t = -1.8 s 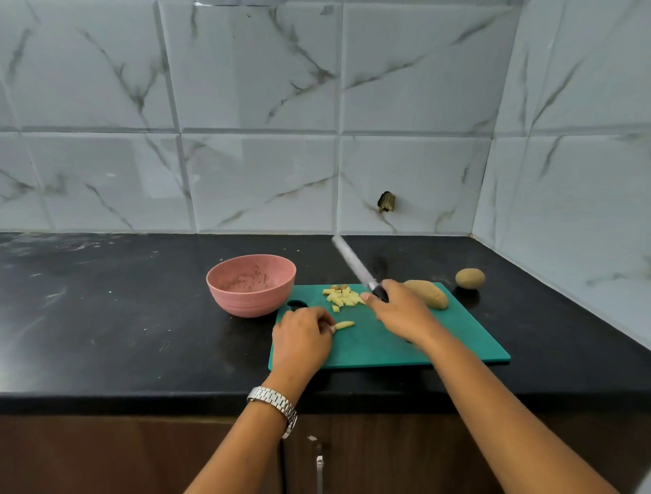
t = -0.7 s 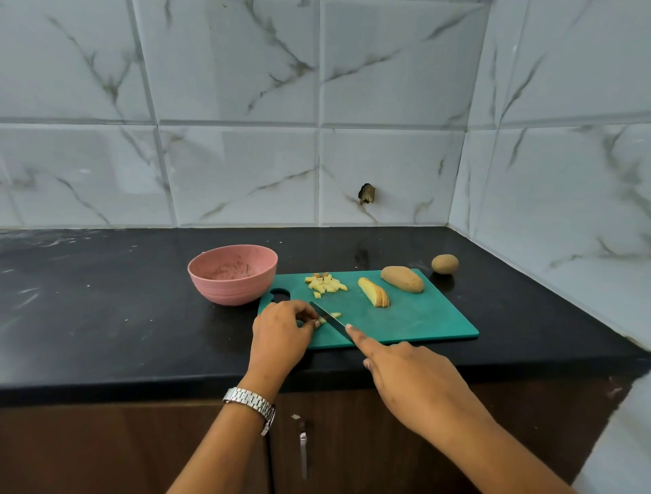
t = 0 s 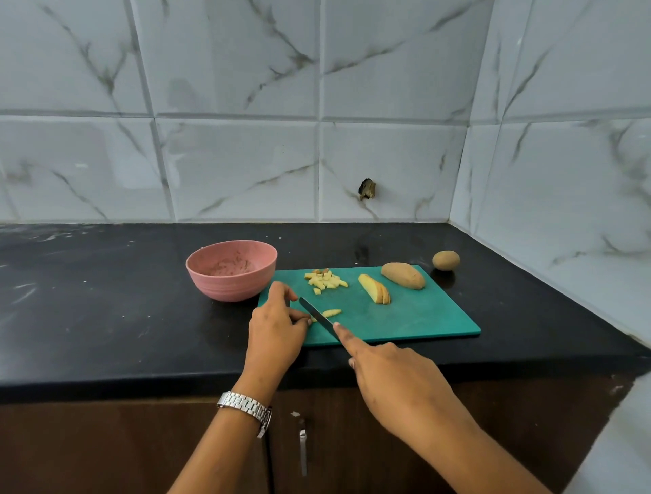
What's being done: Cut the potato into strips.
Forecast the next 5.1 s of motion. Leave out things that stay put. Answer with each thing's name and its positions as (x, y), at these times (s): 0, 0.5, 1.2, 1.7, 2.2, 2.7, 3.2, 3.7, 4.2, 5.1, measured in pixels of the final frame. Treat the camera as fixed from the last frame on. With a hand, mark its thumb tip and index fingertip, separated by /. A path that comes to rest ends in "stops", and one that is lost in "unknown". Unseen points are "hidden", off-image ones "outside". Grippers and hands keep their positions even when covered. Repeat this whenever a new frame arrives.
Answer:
black-handled kitchen knife: (329, 326) (333, 301) (376, 271) (392, 263) (401, 260) (413, 259) (414, 259) (391, 267) (348, 316) (332, 315)
short potato strip: (321, 316) (324, 315) (332, 312) (325, 285) hidden hidden hidden hidden hidden hidden
thick potato slice: (370, 288) (370, 288) (370, 288) (370, 288) (370, 288) (376, 287) (367, 284) (330, 315) (327, 317) (325, 318)
left hand: (309, 318)/(299, 301) (311, 317)/(295, 302) (333, 315)/(352, 310) (323, 284)/(336, 285) (313, 285)/(317, 282) (386, 292)/(382, 278) (385, 296)/(369, 279) (332, 322)/(328, 312) (336, 321)/(311, 292) (334, 321)/(311, 292)
right hand: (358, 362)/(337, 310) (354, 326)/(341, 283) (384, 288)/(377, 259) (403, 283)/(401, 253) (406, 284)/(410, 253) (416, 279)/(419, 250) (418, 280)/(422, 249) (398, 287)/(394, 257) (363, 333)/(354, 291) (361, 341)/(339, 296)

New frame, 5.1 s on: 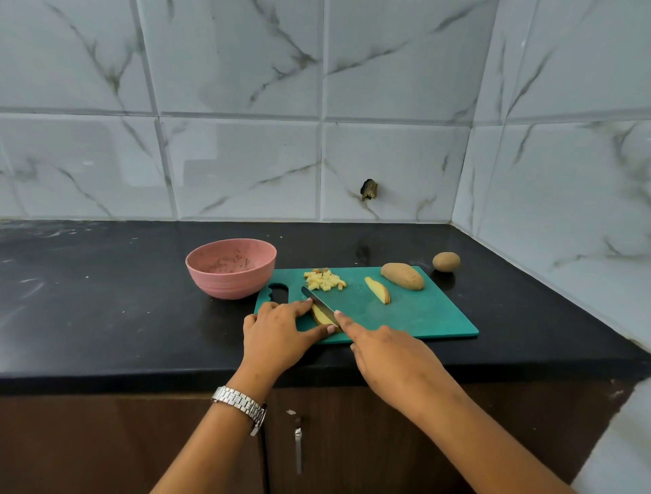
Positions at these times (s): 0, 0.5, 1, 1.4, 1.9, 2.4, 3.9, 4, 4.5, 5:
black-handled kitchen knife: (330, 314) (330, 320) (327, 312) (326, 315) (320, 312) (328, 324) (359, 274) (360, 275) (347, 271) (350, 267)
potato strip with skin: hidden hidden hidden hidden hidden (312, 323) (316, 297) (320, 299) (337, 288) (336, 291)
left hand: (331, 320)/(310, 291) (326, 318)/(307, 290) (326, 318)/(307, 292) (322, 317)/(309, 293) (320, 317)/(308, 294) (318, 316)/(304, 292) (288, 303)/(308, 287) (285, 301)/(310, 291) (313, 291)/(319, 287) (321, 306)/(328, 299)
right hand: (358, 341)/(336, 295) (370, 359)/(337, 303) (347, 327)/(334, 287) (347, 343)/(334, 295) (342, 339)/(323, 293) (368, 370)/(335, 309) (361, 308)/(363, 278) (365, 311)/(365, 278) (353, 307)/(352, 273) (353, 296)/(354, 271)

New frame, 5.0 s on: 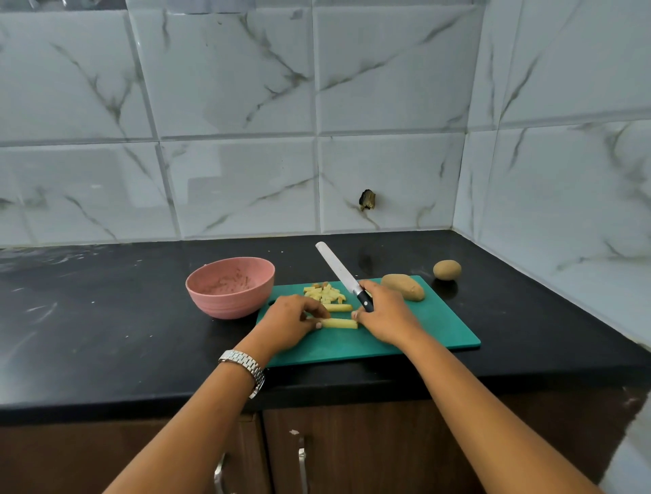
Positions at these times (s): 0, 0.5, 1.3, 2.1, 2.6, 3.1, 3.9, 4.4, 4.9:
black-handled kitchen knife: (348, 281) (328, 301) (345, 334) (339, 334) (338, 338) (367, 328) (357, 337) (344, 327) (333, 327)
long potato strip: (338, 323) (325, 328) (326, 329) (326, 328) (320, 328) (324, 333) (331, 330) (327, 331) (319, 334)
left hand: (320, 322)/(328, 315) (315, 325)/(306, 306) (333, 332)/(310, 303) (334, 335)/(309, 304) (331, 336)/(305, 307) (328, 337)/(322, 316) (326, 326)/(322, 323) (318, 329)/(319, 327) (308, 337)/(307, 320)
right hand: (352, 310)/(352, 284) (336, 330)/(337, 303) (358, 343)/(345, 310) (349, 342)/(332, 312) (381, 371)/(348, 320) (382, 343)/(368, 308) (377, 349)/(362, 311) (374, 348)/(352, 303) (360, 353)/(340, 306)

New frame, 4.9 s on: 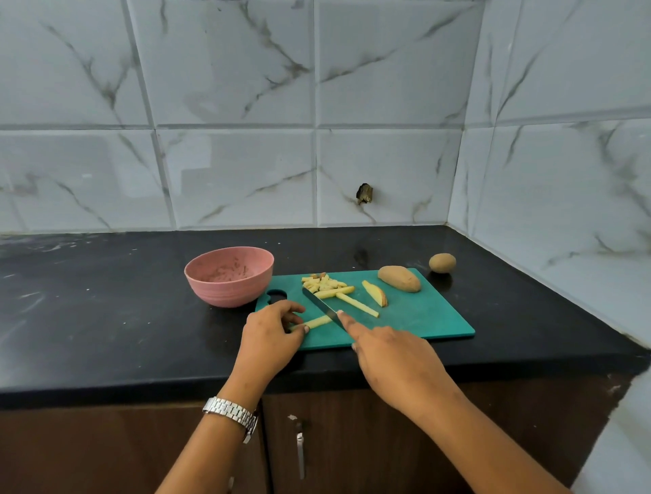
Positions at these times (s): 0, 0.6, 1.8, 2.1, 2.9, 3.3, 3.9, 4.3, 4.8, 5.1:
black-handled kitchen knife: (333, 315) (323, 326) (299, 323) (330, 303) (342, 286) (305, 266) (324, 260) (348, 274) (339, 277) (367, 277)
long potato strip: (318, 322) (317, 322) (317, 322) (315, 323) (333, 317) (310, 303) hidden hidden hidden hidden
long potato strip: (358, 305) (358, 305) (358, 305) (358, 305) (358, 305) (358, 305) (358, 305) (352, 300) (342, 314) (357, 313)
left hand: (307, 325)/(306, 308) (300, 329)/(297, 312) (293, 330)/(290, 316) (294, 328)/(293, 315) (318, 310)/(313, 300) (314, 310)/(306, 293) (299, 291)/(309, 281) (326, 301)/(303, 281) (305, 298)/(312, 280) (338, 306)/(340, 296)
right hand: (359, 340)/(340, 295) (350, 351)/(330, 302) (323, 347)/(305, 299) (345, 323)/(335, 282) (334, 321)/(357, 310) (317, 294)/(317, 286) (340, 288)/(332, 281) (354, 308)/(360, 292) (356, 317)/(352, 300) (368, 295)/(377, 299)

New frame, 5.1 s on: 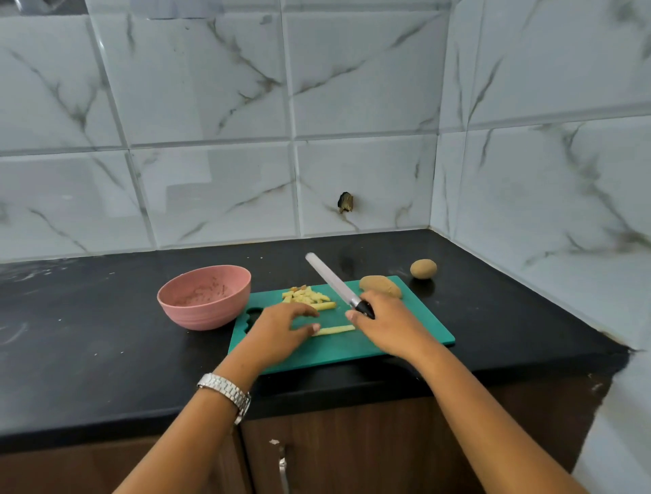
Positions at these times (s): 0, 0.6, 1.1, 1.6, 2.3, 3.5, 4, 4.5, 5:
black-handled kitchen knife: (344, 291) (349, 337) (339, 333) (330, 331) (310, 339) (333, 297) (329, 299) (332, 281) (325, 294)
potato strip with skin: (318, 307) (318, 307) (318, 307) (318, 307) (318, 307) (318, 307) (311, 306) (312, 308) (302, 307)
long potato strip: (334, 330) (323, 338) (322, 337) (317, 338) (318, 337) (320, 336) (325, 332) (318, 319) (320, 318)
left hand: (317, 322)/(319, 311) (302, 334)/(309, 327) (303, 334)/(309, 328) (304, 335)/(309, 330) (303, 342)/(297, 330) (309, 325)/(302, 313) (311, 302)/(306, 297) (307, 304)/(306, 296) (299, 304)/(296, 296)
right hand: (345, 309)/(355, 312) (372, 363)/(356, 317) (360, 357)/(345, 312) (353, 352)/(334, 307) (339, 372)/(318, 319) (323, 334)/(351, 321) (312, 336)/(342, 318) (318, 315)/(342, 304) (304, 332)/(337, 315)

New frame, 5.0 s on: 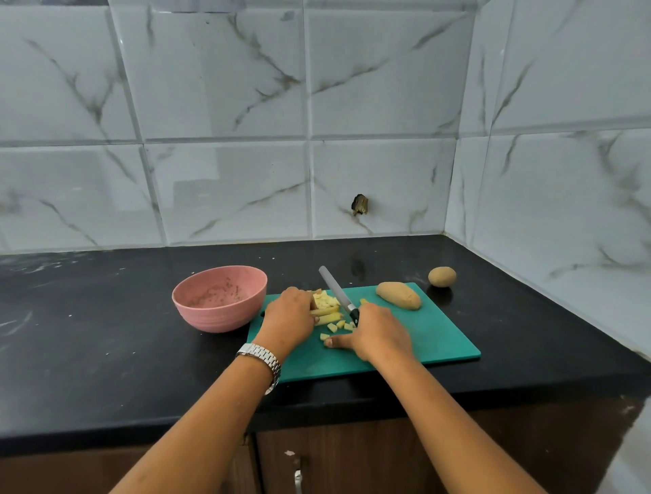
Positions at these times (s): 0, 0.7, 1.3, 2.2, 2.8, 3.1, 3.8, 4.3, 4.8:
black-handled kitchen knife: (344, 299) (348, 292) (331, 287) (315, 287) (362, 343) (363, 362) (355, 354) (353, 360) (347, 358)
potato strip with skin: (319, 313) (307, 323) (303, 335) (306, 327) (320, 354) (323, 356) (319, 351) stops
pale potato strip: (328, 319) (311, 326) (313, 338) (313, 329) (306, 328) stops
left hand: (315, 308)/(312, 300) (306, 321)/(308, 315) (301, 334)/(309, 324) (299, 322)/(302, 314) (316, 346)/(318, 338) (317, 348)/(318, 341) (318, 343)/(317, 340) (315, 340)/(314, 337) (313, 341)/(313, 336)
right hand: (321, 339)/(355, 322) (343, 324)/(362, 316) (326, 324)/(341, 310) (338, 317)/(325, 307) (374, 360)/(363, 327) (379, 381)/(368, 333) (373, 369)/(357, 323) (376, 380)/(358, 334) (373, 381)/(355, 332)

